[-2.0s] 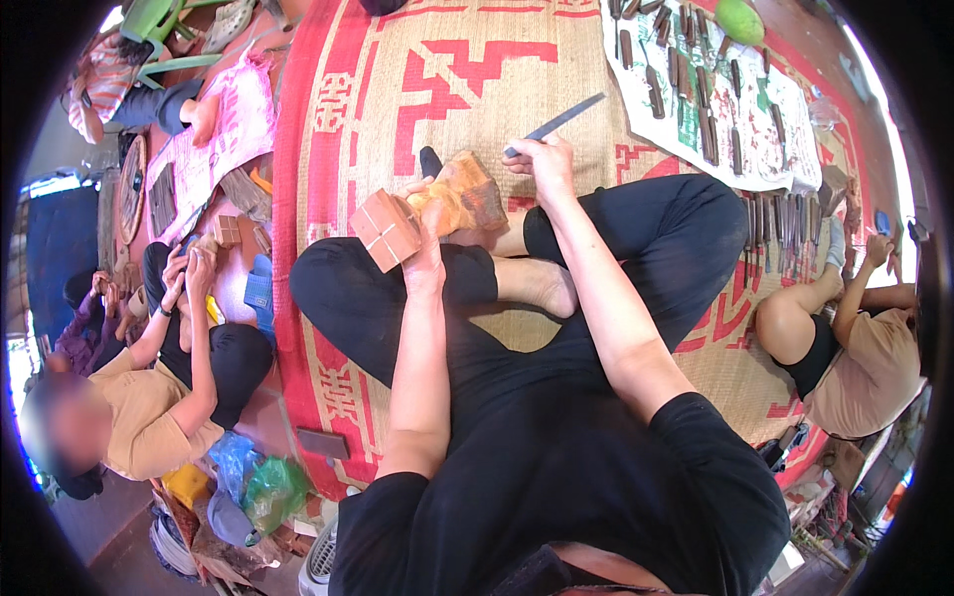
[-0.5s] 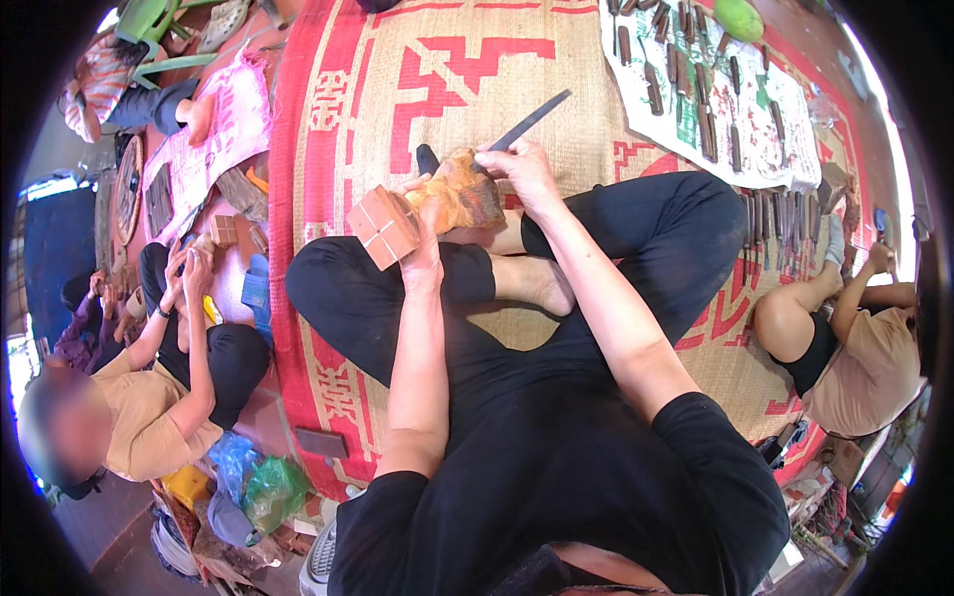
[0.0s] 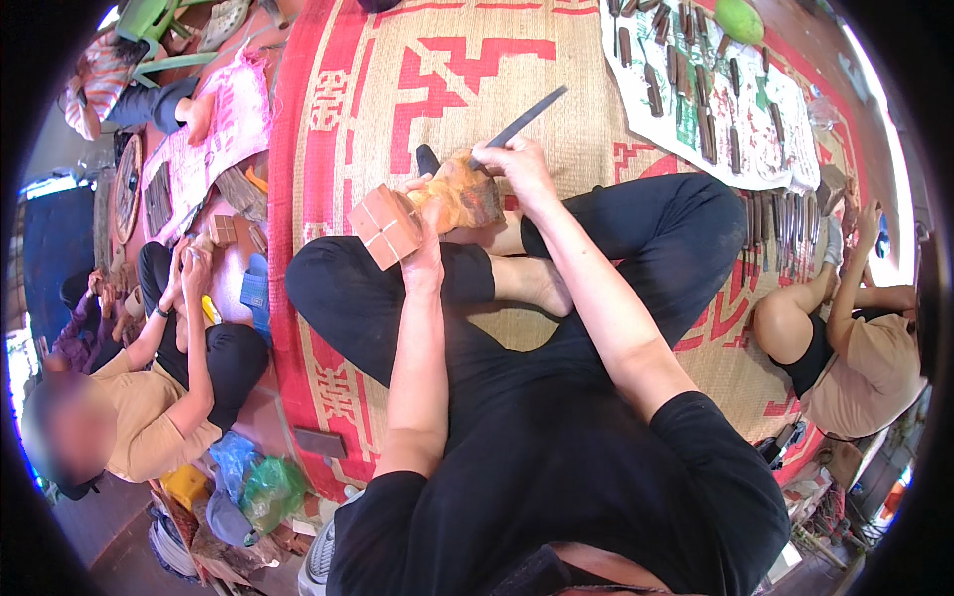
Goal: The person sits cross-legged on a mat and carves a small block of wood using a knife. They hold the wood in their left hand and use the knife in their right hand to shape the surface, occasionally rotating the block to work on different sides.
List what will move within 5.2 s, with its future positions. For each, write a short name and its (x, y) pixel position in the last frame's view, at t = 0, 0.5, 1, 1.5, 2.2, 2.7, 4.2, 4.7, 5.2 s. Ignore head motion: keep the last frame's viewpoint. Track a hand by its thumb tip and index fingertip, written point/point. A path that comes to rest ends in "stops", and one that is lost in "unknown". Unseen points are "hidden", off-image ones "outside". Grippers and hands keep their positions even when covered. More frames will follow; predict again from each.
carved wooden figurine with block ends: (431, 204) (431, 203) (431, 204) (431, 204) (424, 214) (406, 304) (400, 385) (386, 277) (415, 196)
long flat steel carving knife: (520, 124) (526, 121) (513, 119) (509, 120) (573, 140) (591, 161) (614, 201) (625, 175) (593, 145)
left hand: (439, 199)/(418, 184) (441, 198)/(418, 183) (438, 198)/(420, 184) (440, 199)/(418, 184) (410, 211)/(404, 186) (397, 312)/(374, 260) (386, 393)/(363, 345) (374, 278)/(353, 237) (420, 185)/(392, 175)
right hand: (480, 152)/(480, 150) (487, 144)/(487, 143) (480, 145)/(480, 144) (477, 147)/(478, 146) (540, 157)/(537, 156) (550, 197)/(545, 194) (566, 223)/(566, 224) (585, 189)/(581, 188) (552, 159)/(552, 156)

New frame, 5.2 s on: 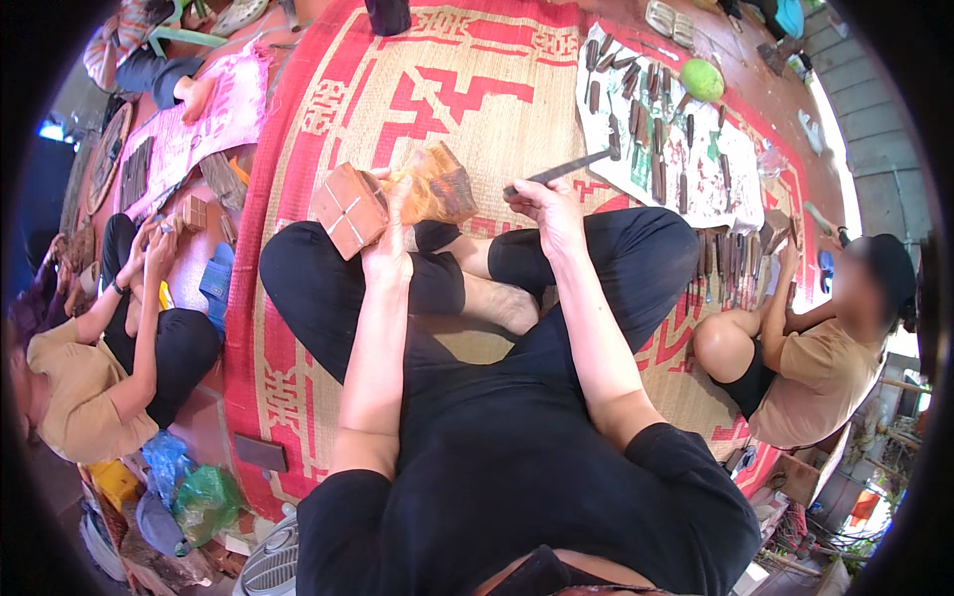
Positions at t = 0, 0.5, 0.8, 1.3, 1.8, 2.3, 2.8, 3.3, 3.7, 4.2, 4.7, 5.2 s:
long flat steel carving knife: (558, 173) (516, 175) (506, 174) (502, 176) (484, 183) (507, 176) (499, 175) (517, 175) (515, 172) (501, 173) (500, 174) (501, 167)
left hand: (406, 187)/(380, 176) (404, 215)/(388, 201) (401, 204)/(385, 195) (395, 209)/(381, 197) (400, 207)/(384, 196) stops
right hand: (521, 182)/(520, 180) (477, 189)/(479, 188) (468, 192)/(468, 191) (468, 192)/(469, 194) (462, 197)/(465, 197) (471, 188)/(477, 196) (458, 193)/(460, 195) (478, 183)/(480, 186) (475, 182)/(479, 188) (467, 188)/(470, 193) (464, 192)/(467, 195) (464, 183)/(465, 185)

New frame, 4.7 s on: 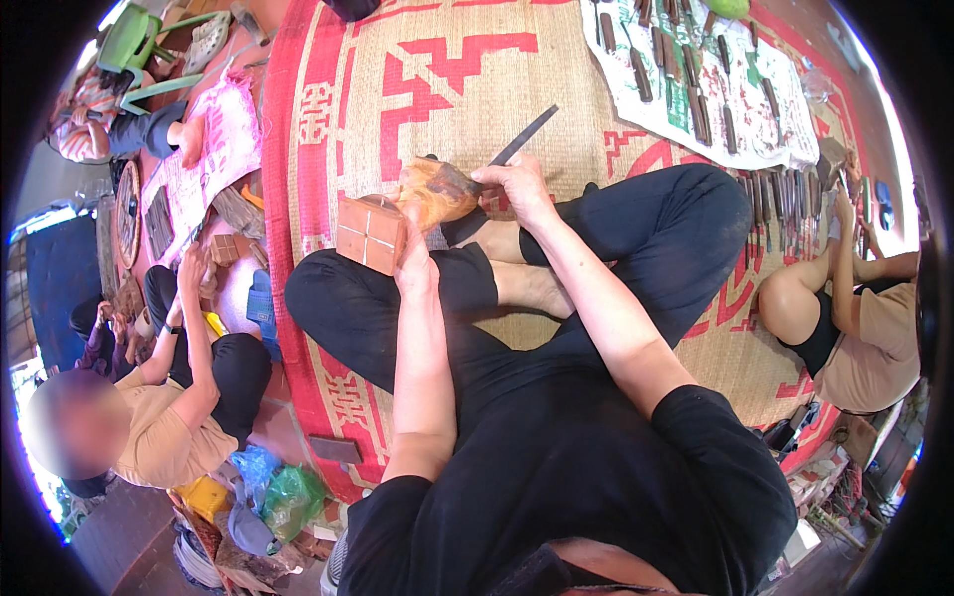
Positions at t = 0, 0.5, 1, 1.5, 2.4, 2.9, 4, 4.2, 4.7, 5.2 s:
long flat steel carving knife: (516, 145) (514, 136) (524, 126) (500, 129) (504, 117) (490, 119) (497, 116) (491, 125) stops
right hand: (480, 173)/(485, 174) (477, 163)/(480, 164) (484, 151)/(486, 151) (465, 154)/(468, 156) (463, 143)/(467, 143) (458, 146)/(460, 146) (463, 145)/(467, 145) (458, 152)/(459, 153) stops

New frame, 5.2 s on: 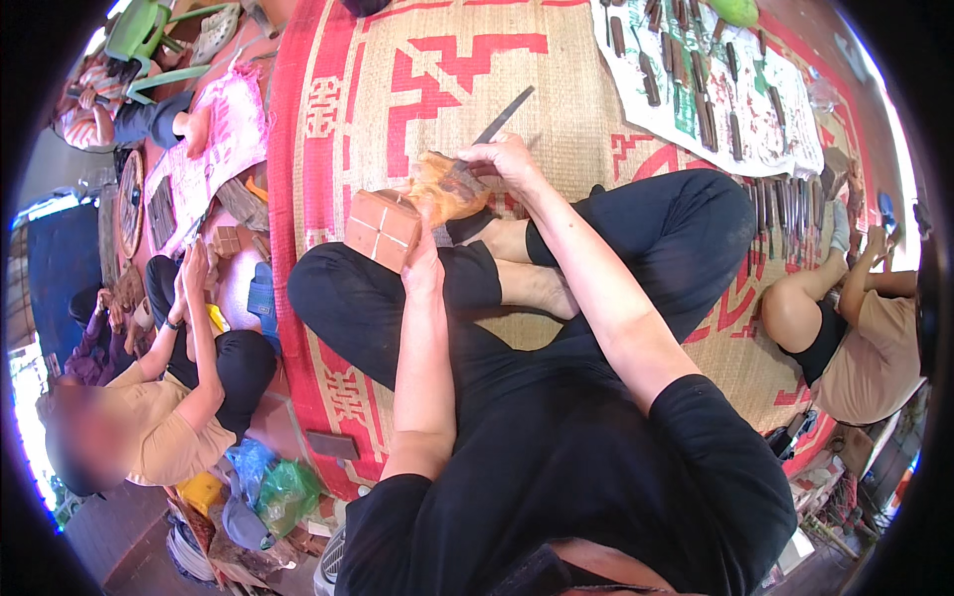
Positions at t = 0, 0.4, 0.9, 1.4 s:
long flat steel carving knife: (495, 127) (496, 126) (516, 119) (516, 121)
right hand: (464, 153)/(465, 151) (465, 150)/(467, 149) (476, 140)/(476, 141) (481, 140)/(481, 141)

